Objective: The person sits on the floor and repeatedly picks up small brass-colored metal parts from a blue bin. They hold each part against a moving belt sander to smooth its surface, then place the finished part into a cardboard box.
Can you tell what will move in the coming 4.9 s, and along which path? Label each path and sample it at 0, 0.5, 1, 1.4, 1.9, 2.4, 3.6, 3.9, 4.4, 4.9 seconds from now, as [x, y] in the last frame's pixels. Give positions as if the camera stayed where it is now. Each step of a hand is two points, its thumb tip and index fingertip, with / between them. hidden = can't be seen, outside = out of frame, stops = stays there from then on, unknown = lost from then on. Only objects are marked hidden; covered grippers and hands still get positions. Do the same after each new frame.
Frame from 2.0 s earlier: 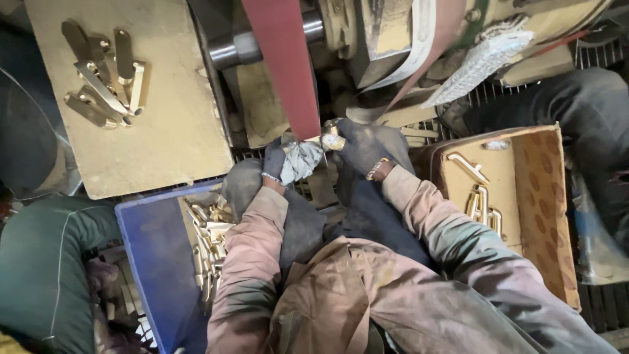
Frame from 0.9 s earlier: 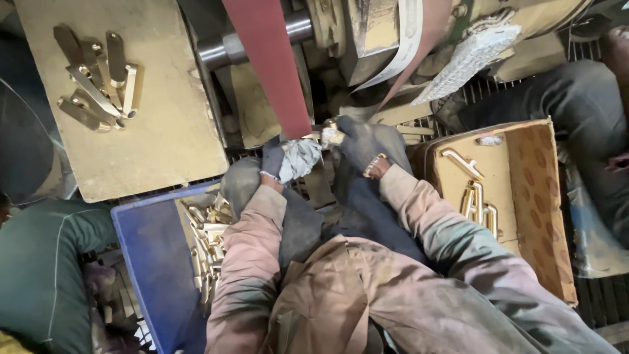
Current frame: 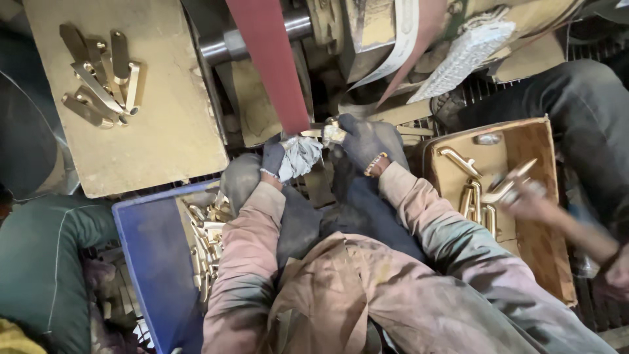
brass lever handle: [311, 133] [338, 200] [334, 210] [335, 208] [317, 185] [295, 145] [308, 158] [307, 160] [308, 159] [320, 200]
gray rag: [299, 156] [307, 222] [304, 235] [305, 233] [291, 218] [283, 175] [293, 172] [294, 171] [294, 172] [308, 214]
left hand: [293, 137]/[298, 132] [308, 207]/[309, 188] [287, 204]/[283, 188] [279, 202]/[277, 188] [283, 198]/[287, 181] [270, 153]/[272, 143] [298, 152]/[300, 147] [299, 150]/[301, 149] [299, 156]/[300, 146] [323, 210]/[315, 186]
right hand: [331, 132]/[332, 133] [369, 196]/[362, 180] [368, 206]/[355, 193] [363, 218]/[356, 195] [347, 182]/[339, 163] [318, 137]/[314, 136] [311, 184]/[320, 169] [316, 181]/[316, 170] [320, 175]/[320, 167] [326, 199]/[321, 188]

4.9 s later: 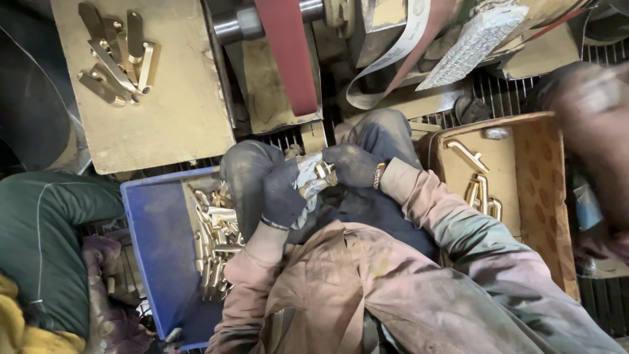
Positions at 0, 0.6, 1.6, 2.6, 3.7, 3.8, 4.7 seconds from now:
brass lever handle: [320, 174] [308, 178] [260, 184] hidden hidden hidden hidden
brass lever handle: [97, 88] [97, 88] [97, 88] [97, 88] [97, 88] [97, 88] [103, 108]
gray rag: [308, 184] [288, 204] [254, 221] [236, 224] [151, 155] [143, 138] [130, 145]
left hand: [324, 180]/[316, 156] [286, 182]/[283, 159] [226, 204]/[227, 189] [118, 163]/[122, 158] [131, 139]/[126, 131] [122, 118]/[112, 116] [108, 128]/[112, 130]
right hand: [327, 175]/[322, 165] [321, 191]/[318, 172] [328, 168]/[330, 154] [326, 161]/[320, 144] [320, 159]/[318, 145] [319, 157]/[315, 143] [316, 152]/[314, 140]

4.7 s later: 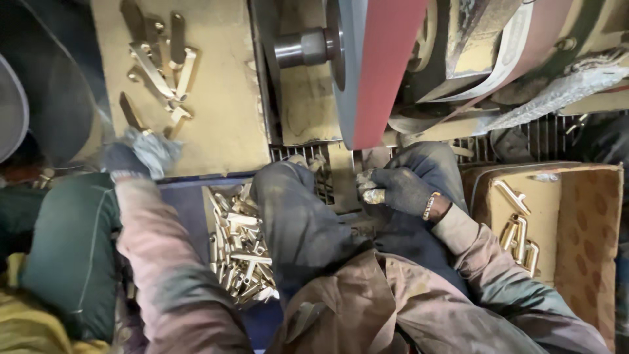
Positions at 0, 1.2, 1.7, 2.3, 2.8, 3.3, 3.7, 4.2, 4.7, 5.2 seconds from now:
brass lever handle: [133, 115] [431, 233] [400, 245] [395, 255] [375, 205] [357, 160] [352, 157] [361, 165] [399, 250] [405, 244]
gray rag: [155, 151] [312, 270] [308, 256] [345, 255] [330, 222] [324, 181] [320, 176] [323, 185] [344, 257] [357, 253]
left hand: [134, 133]/[137, 135] [305, 254]/[294, 220] [315, 250]/[311, 234] [334, 232]/[331, 215] [332, 210]/[331, 189] [323, 160]/[324, 149] [319, 155]/[321, 148] [321, 160]/[328, 158] [336, 230]/[329, 215] [336, 221]/[328, 205]
right hand: [367, 197]/[364, 181] [427, 231]/[400, 214] [390, 255]/[399, 239] [409, 267]/[402, 234] [402, 203]/[397, 188] [383, 158]/[376, 150] [381, 153]/[374, 152] [387, 162]/[380, 150] [412, 260]/[405, 226] [421, 254]/[417, 223]

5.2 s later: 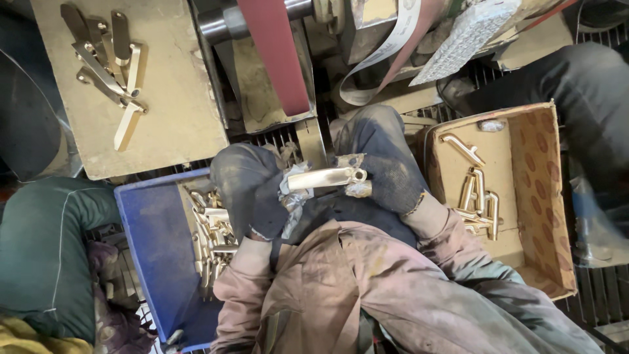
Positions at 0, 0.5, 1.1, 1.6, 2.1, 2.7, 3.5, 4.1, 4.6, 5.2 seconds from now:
brass lever handle: [325, 178] [326, 147] [319, 112] [304, 117] [313, 112] [304, 113] [303, 115] [332, 155] [329, 179] [314, 158]
gray rag: [294, 201] [293, 169] [298, 137] [288, 140] [296, 136] [288, 136] [287, 137] [296, 176] [292, 200] [279, 188]
left hand: [269, 173]/[258, 158] [301, 157]/[305, 140] [298, 118]/[302, 114] [282, 120]/[288, 113] [293, 115]/[296, 110] [282, 115]/[288, 108] [279, 112]/[289, 108] [300, 167]/[302, 148] [269, 175]/[260, 155] [274, 170]/[271, 152]
right hand: [350, 191]/[343, 163] [346, 162]/[345, 134] [329, 118]/[341, 103] [314, 116]/[322, 102] [331, 113]/[336, 101] [316, 110]/[323, 104] [314, 106]/[318, 108] [357, 167]/[355, 141] [355, 189]/[349, 162] [345, 152]/[332, 137]

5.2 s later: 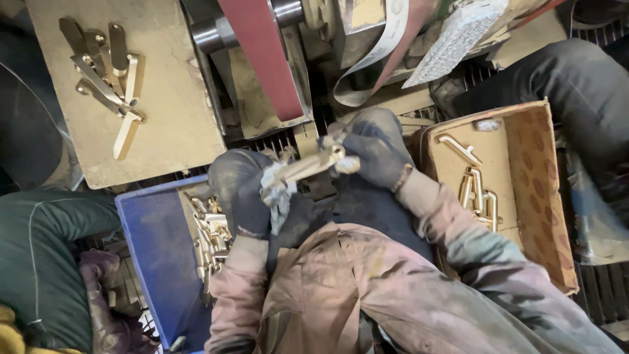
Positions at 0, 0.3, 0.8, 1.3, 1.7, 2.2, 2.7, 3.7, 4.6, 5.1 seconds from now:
brass lever handle: [311, 165] [293, 128] [285, 127] [303, 159] [301, 143] [300, 142] [301, 152] [216, 194] [221, 228] hidden
gray rag: [277, 196] [272, 162] [271, 160] [282, 175] [285, 155] [287, 152] [284, 159] [210, 222] [230, 240] [235, 235]
left hand: [271, 178]/[268, 160] [267, 145]/[268, 133] [260, 135]/[266, 131] [285, 165]/[284, 148] [288, 145]/[288, 131] [292, 136]/[293, 135] [292, 152]/[288, 135] [195, 210]/[190, 201] [237, 217]/[232, 201] [226, 221]/[222, 216]
right hand: [341, 158]/[328, 143] [315, 120]/[312, 118] [307, 113]/[307, 117] [318, 183]/[319, 165] [302, 172]/[308, 157] [301, 168]/[304, 155] [308, 177]/[307, 161] [307, 184]/[298, 167] [303, 183]/[303, 167] [303, 180]/[299, 164]

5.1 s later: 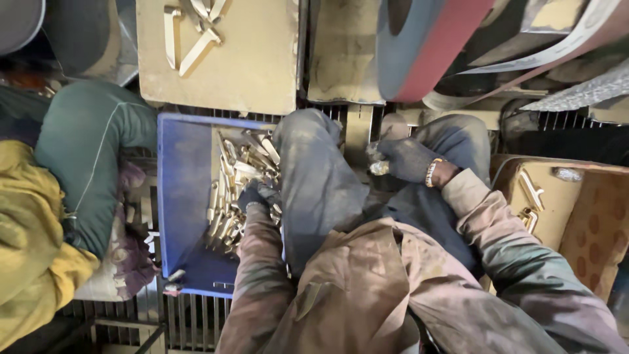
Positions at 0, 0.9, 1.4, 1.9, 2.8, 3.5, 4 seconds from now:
brass lever handle: [197, 51] [202, 53] [208, 82] [219, 101] [379, 211] [381, 177] [369, 115]
gray rag: [267, 194] hidden hidden [215, 113] [341, 213] [343, 195] [336, 135]
left hand: [263, 177]/[259, 171] [203, 72]/[199, 68] [212, 101]/[205, 98] [221, 118]/[212, 114] [346, 188]/[348, 173] [342, 175]/[345, 162] [342, 118]/[343, 107]
right hand: [375, 169]/[373, 150] [374, 168]/[377, 156] [368, 173]/[370, 156] [372, 174]/[372, 158] [398, 215]/[390, 187] [412, 186]/[403, 161] [402, 123]/[401, 123]

